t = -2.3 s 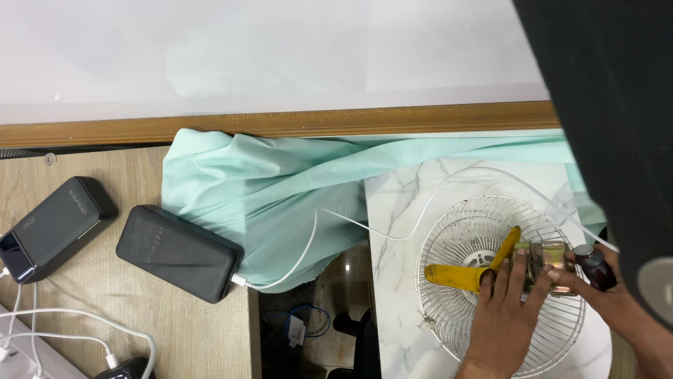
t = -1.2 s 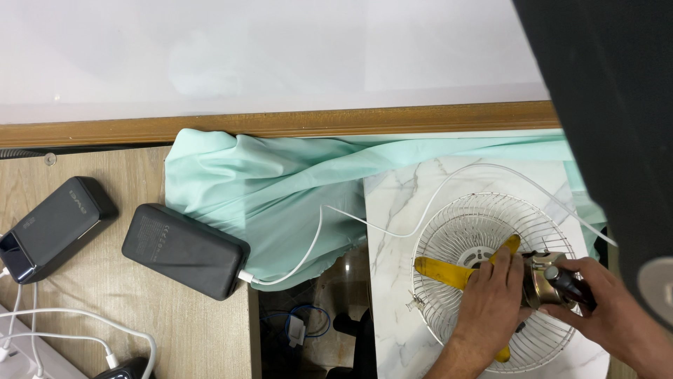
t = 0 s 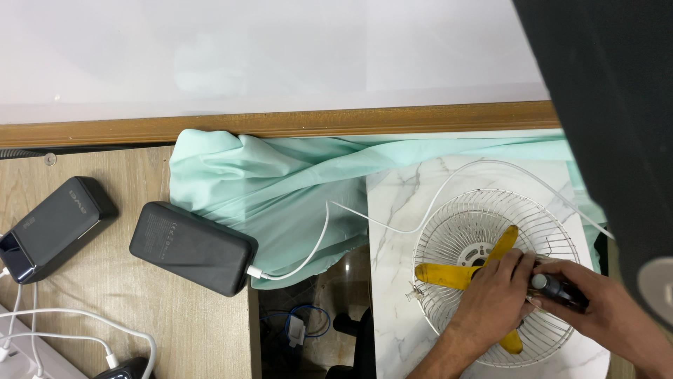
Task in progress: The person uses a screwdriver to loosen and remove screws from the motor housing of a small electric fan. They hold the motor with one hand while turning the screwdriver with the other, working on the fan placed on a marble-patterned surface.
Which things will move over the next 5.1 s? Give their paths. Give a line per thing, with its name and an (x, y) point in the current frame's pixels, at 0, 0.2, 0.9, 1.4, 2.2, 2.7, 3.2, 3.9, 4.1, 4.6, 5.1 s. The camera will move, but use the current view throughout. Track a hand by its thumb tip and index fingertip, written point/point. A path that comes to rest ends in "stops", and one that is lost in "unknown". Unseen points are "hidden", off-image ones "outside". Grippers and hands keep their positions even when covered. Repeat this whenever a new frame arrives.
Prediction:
metal fan motor: (538, 280) (540, 282) (541, 276) (539, 281) (562, 273) (551, 278) (528, 278) stops
yellow three-blade propeller: (485, 278) (485, 278) (488, 281) (489, 279) (494, 273) (480, 246) (445, 288) (368, 368) (404, 368) (487, 288) (467, 235)
black and red screwdriver: (559, 292) (560, 292) (568, 278) (569, 285) (609, 288) (600, 290) (560, 283) (562, 284) (565, 286) (577, 295) (583, 289)
left hand: (539, 309)/(530, 256) (537, 314)/(528, 258) (522, 302)/(519, 257) (506, 314)/(506, 289) (467, 287)/(469, 269) (474, 271)/(450, 239) (456, 319)/(412, 287) (434, 369)/(407, 337) (434, 372)/(409, 340) (487, 316)/(463, 274) (474, 263)/(444, 235)
right hand: (536, 305)/(538, 274) (535, 304)/(539, 271) (533, 301)/(560, 247) (538, 318)/(550, 253) (563, 303)/(586, 262) (548, 312)/(574, 259) (513, 305)/(540, 253) (515, 307)/(545, 253) (519, 310)/(543, 251) (539, 317)/(555, 260) (552, 302)/(557, 269)

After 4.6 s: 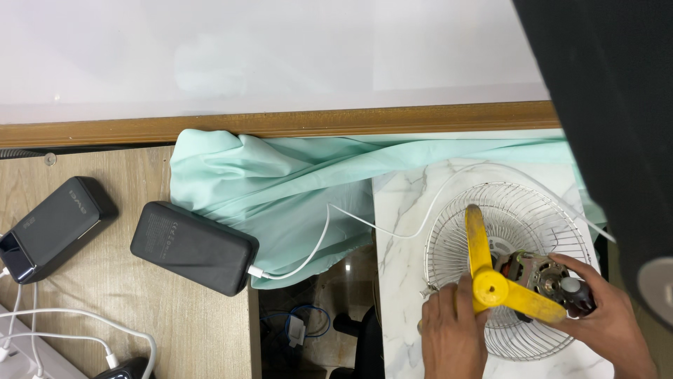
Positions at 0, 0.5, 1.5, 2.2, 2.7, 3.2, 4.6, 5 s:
metal fan motor: (534, 280) (529, 279) (527, 276) (543, 281) (537, 273) (533, 279) (512, 274) (508, 265)
yellow three-blade propeller: (489, 288) (470, 236) (465, 222) stops
black and red screwdriver: (577, 296) (584, 290) (576, 282) (601, 295) (585, 296) (560, 288) (606, 278) (601, 285)
white wire fan guard: (508, 271) (508, 271) (508, 271) (508, 271) (508, 271) (508, 271) (503, 253) (497, 247)
left hand: (489, 316)/(464, 275) (476, 264)/(446, 236) (536, 304)/(501, 254) (536, 267)/(511, 267) (546, 287)/(504, 288) (518, 308)/(509, 246) (523, 299)/(483, 247) (512, 292)/(478, 239)
right hand: (540, 318)/(556, 261) (553, 303)/(558, 270) (562, 290)/(561, 262) (547, 329)/(578, 267) (528, 301)/(572, 249) (520, 307)/(541, 250) (621, 282)/(612, 271) (619, 279)/(610, 268)

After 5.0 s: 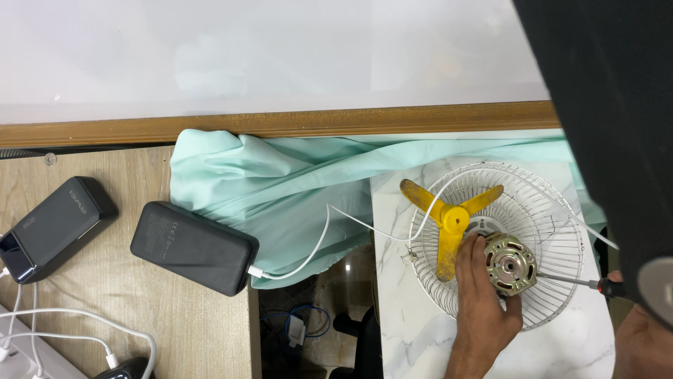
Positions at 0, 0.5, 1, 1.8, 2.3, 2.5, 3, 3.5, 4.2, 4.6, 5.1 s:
metal fan motor: (509, 265) (508, 265) (501, 265) (488, 263) (485, 256) stops
black and red screwdriver: (602, 285) (602, 286) (579, 265) (566, 267) (557, 259) (555, 267) (555, 270) (555, 262) (561, 266) stops
white wire fan guard: (497, 247) (498, 248) (491, 247) (483, 244) stops
left hand: (512, 292)/(478, 239) (512, 291)/(478, 239) (522, 283)/(473, 236) (504, 285)/(474, 237) (502, 282)/(475, 227) stops
right hand: (620, 279)/(611, 268) (619, 278)/(607, 267) (598, 270)/(597, 249) (564, 274)/(563, 244) (559, 276)/(551, 254) (542, 277)/(545, 252) (539, 280)/(542, 257) (555, 276)/(552, 247) (551, 278)/(550, 248) (554, 282)/(553, 251) (545, 281)/(546, 256)

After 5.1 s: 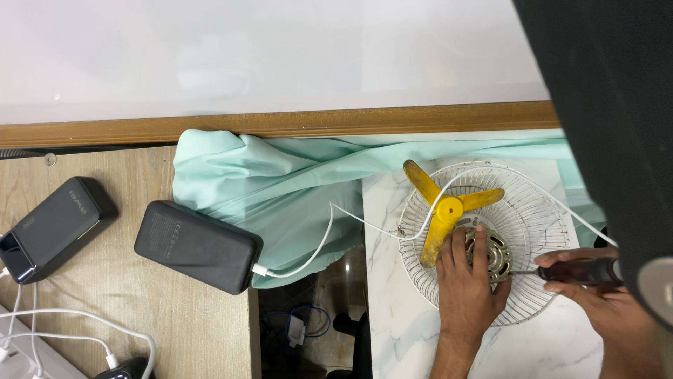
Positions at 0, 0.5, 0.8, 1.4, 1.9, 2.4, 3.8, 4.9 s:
metal fan motor: (487, 257) (488, 257) (488, 258) (488, 268) (490, 278) (478, 285) (480, 285) (475, 282)
black and red screwdriver: (564, 272) (565, 271) (564, 270) (571, 281) (574, 295) (563, 298) (572, 302) (567, 295)
white wire fan guard: (486, 243) (486, 243) (486, 243) (486, 248) (487, 251) (483, 258) (487, 256) (483, 250)
left hand: (507, 279)/(478, 226) (506, 276)/(479, 226) (506, 278)/(479, 228) (504, 288)/(484, 240) (507, 299)/(485, 249) (497, 305)/(475, 255) (502, 304)/(473, 256) (498, 300)/(467, 252)
right hand: (547, 281)/(548, 256) (549, 276)/(559, 255) (564, 281)/(563, 258) (567, 283)/(574, 262) (570, 300)/(582, 280) (555, 310)/(561, 279) (578, 325)/(574, 291) (567, 318)/(565, 282)

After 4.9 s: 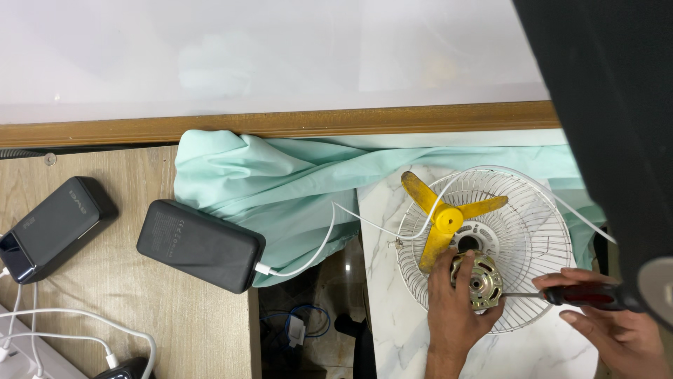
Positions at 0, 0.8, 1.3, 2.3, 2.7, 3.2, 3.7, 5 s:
black and red screwdriver: (569, 295) (569, 300) (569, 291) (562, 278) (566, 288) (567, 293) (572, 306) (567, 296)
right hand: (569, 317)/(567, 282) (561, 304)/(566, 276) (560, 312)/(564, 273) (562, 300)/(561, 268) (566, 306)/(564, 274) (561, 302)/(563, 278) (563, 317)/(563, 293) (560, 310)/(563, 279)

